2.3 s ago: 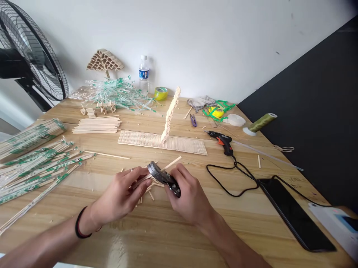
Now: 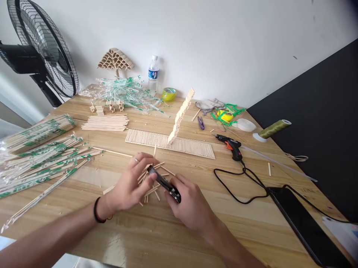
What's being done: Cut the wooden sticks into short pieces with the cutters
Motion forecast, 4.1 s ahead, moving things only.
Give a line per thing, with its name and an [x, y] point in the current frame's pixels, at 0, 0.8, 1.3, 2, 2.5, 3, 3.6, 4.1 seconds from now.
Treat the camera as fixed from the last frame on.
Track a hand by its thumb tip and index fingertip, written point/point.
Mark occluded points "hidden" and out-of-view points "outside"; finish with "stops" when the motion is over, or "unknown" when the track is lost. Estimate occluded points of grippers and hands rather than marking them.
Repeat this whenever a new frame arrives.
gray and black cutters: [164, 183] [183, 174] [184, 175] [194, 169] [194, 171] [184, 180] [197, 174] [195, 173]
wooden measuring stick with end blocks: [115, 188] [115, 188] [115, 188] [142, 165] [155, 177] [144, 178] [148, 179] [148, 178]
left hand: [155, 174]/[160, 165] [156, 183]/[165, 189] [157, 180]/[163, 173] [147, 163]/[147, 166] [156, 177]/[162, 177] stops
right hand: [167, 188]/[169, 193] [175, 178]/[176, 182] [175, 178]/[180, 187] [179, 175]/[182, 180] [178, 175]/[180, 178] [175, 180]/[176, 183] [178, 178]/[177, 180] [177, 178]/[177, 182]

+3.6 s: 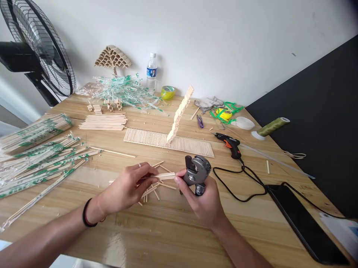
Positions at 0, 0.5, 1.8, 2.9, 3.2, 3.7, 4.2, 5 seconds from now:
gray and black cutters: [196, 173] [195, 171] [190, 172] [183, 168] [177, 169] [177, 168] [173, 189] [224, 160]
wooden measuring stick with end blocks: [147, 179] [146, 178] [149, 169] [115, 158] [117, 158] [133, 165] [152, 190] [132, 159]
long wooden stick: [113, 152] [113, 152] [113, 152] [113, 152] [116, 152] [132, 162] [156, 178] [183, 167]
left hand: [156, 177]/[159, 177] [156, 179]/[159, 178] [151, 170]/[158, 168] [130, 157]/[130, 158] [129, 157]/[132, 159] [141, 168]/[147, 172] [146, 189]/[167, 190] [142, 159]/[153, 153]
right hand: [177, 176]/[177, 178] [177, 177]/[177, 180] [176, 179]/[178, 186] [175, 174]/[177, 180] [174, 176]/[175, 181] [173, 176]/[173, 176] [168, 192]/[164, 189] [201, 161]/[200, 164]

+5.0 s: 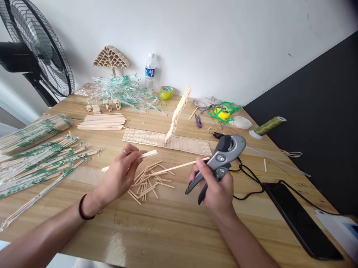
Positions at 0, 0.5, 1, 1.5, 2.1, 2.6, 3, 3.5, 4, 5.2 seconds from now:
gray and black cutters: [220, 160] [222, 156] [223, 157] [223, 159] [218, 161] [215, 160] stops
wooden measuring stick with end blocks: [131, 160] [133, 168] [136, 168] [134, 168] [130, 167] stops
long wooden stick: [179, 167] [180, 162] [181, 159] [180, 161] [178, 159] stops
left hand: [140, 159]/[151, 154] [142, 165]/[151, 164] [147, 167]/[153, 165] [148, 166]/[147, 169] [147, 165]/[140, 171] [147, 165]/[140, 170] [147, 164]/[140, 170] [147, 163]/[141, 168] [147, 165]/[141, 169] [147, 165]/[142, 171]
right hand: [198, 161]/[197, 164] [204, 154]/[204, 156] [202, 155]/[202, 156] [201, 156]/[201, 157] [197, 160]/[192, 161] stops

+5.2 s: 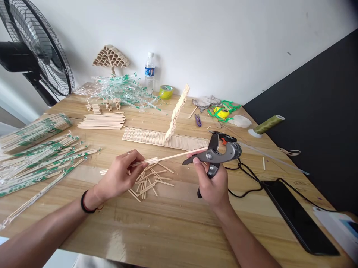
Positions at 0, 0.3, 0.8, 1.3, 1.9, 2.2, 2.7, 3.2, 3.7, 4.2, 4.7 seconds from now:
gray and black cutters: [213, 158] [213, 158] [214, 160] [207, 162] [188, 175] [189, 175] [190, 170] [190, 171] [171, 181] [177, 171] [173, 171]
wooden measuring stick with end blocks: [130, 166] [130, 166] [130, 167] [130, 166] [140, 175] [139, 173] [140, 177] [141, 176] [143, 176] [155, 167] [152, 167]
long wooden stick: [175, 156] [175, 156] [175, 154] [179, 153] [198, 168] [197, 168] [194, 164] [199, 166] [203, 173] [205, 163] [198, 162]
left hand: [146, 164]/[142, 169] [145, 164]/[142, 169] [142, 162]/[142, 167] [145, 165]/[141, 170] [149, 175]/[155, 176] [150, 174]/[154, 175] [149, 176]/[153, 176] [150, 176]/[154, 177] [151, 177]/[156, 177] [164, 167]/[165, 172] [159, 169]/[168, 167]
right hand: [195, 159]/[192, 157] [195, 159]/[193, 156] [196, 158]/[195, 156] [190, 163]/[188, 160] [182, 174]/[177, 162] [182, 173]/[178, 165] [186, 170]/[185, 172] [186, 171]/[184, 169] [178, 179]/[169, 166] [184, 175]/[178, 158] [180, 175]/[175, 159]

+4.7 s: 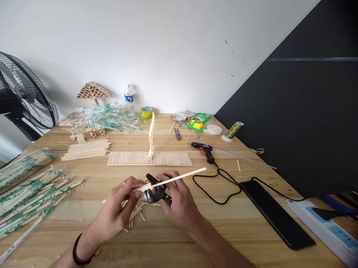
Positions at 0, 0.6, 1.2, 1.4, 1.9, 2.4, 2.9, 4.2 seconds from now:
wooden measuring stick with end blocks: [131, 192] [132, 198] [133, 197] [132, 195] [132, 195] [109, 182] [114, 177] [114, 177]
long wooden stick: [173, 179] [178, 182] [179, 177] [181, 176] [170, 169] [161, 171] [158, 174] [154, 171]
left hand: [139, 192]/[148, 189] [140, 198]/[155, 187] [141, 202]/[157, 192] [141, 201]/[155, 197] [141, 193]/[152, 185] [128, 174]/[132, 168] [154, 203]/[160, 184] [152, 195]/[156, 185]
right hand: [164, 193]/[155, 179] [164, 195]/[153, 181] [164, 192]/[155, 184] [163, 191]/[156, 188] [165, 190]/[164, 192] [163, 192]/[163, 194] [158, 203]/[157, 199] [156, 201]/[158, 202]

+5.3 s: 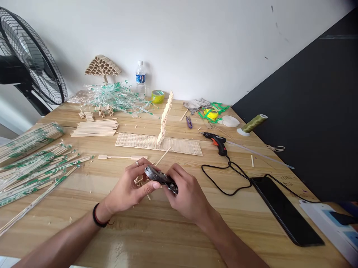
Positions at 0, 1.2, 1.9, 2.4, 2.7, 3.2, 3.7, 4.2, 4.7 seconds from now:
gray and black cutters: [161, 179] [159, 175] [180, 159] [189, 156] [195, 155] [203, 142] [199, 147] [198, 148] [207, 146]
wooden measuring stick with end blocks: [123, 157] [123, 157] [123, 157] [123, 157] [123, 157] [120, 157] [141, 161] stops
long wooden stick: [159, 161] [160, 163] [162, 158] [167, 168] [167, 168] [171, 154] [167, 157] [165, 157] [172, 154]
left hand: [160, 184]/[161, 177] [161, 183]/[161, 175] [150, 165]/[155, 167] [155, 174]/[158, 180] [153, 172]/[159, 173] [118, 157]/[118, 160] [135, 163]/[136, 168] [135, 164]/[136, 169] [132, 163]/[133, 168]
right hand: [165, 183]/[167, 186] [167, 186]/[162, 170] [173, 165]/[181, 176] [176, 161]/[181, 175] [180, 159]/[179, 171] [188, 143]/[185, 154] [183, 148]/[183, 155] [180, 149]/[179, 159] [189, 146]/[187, 154]

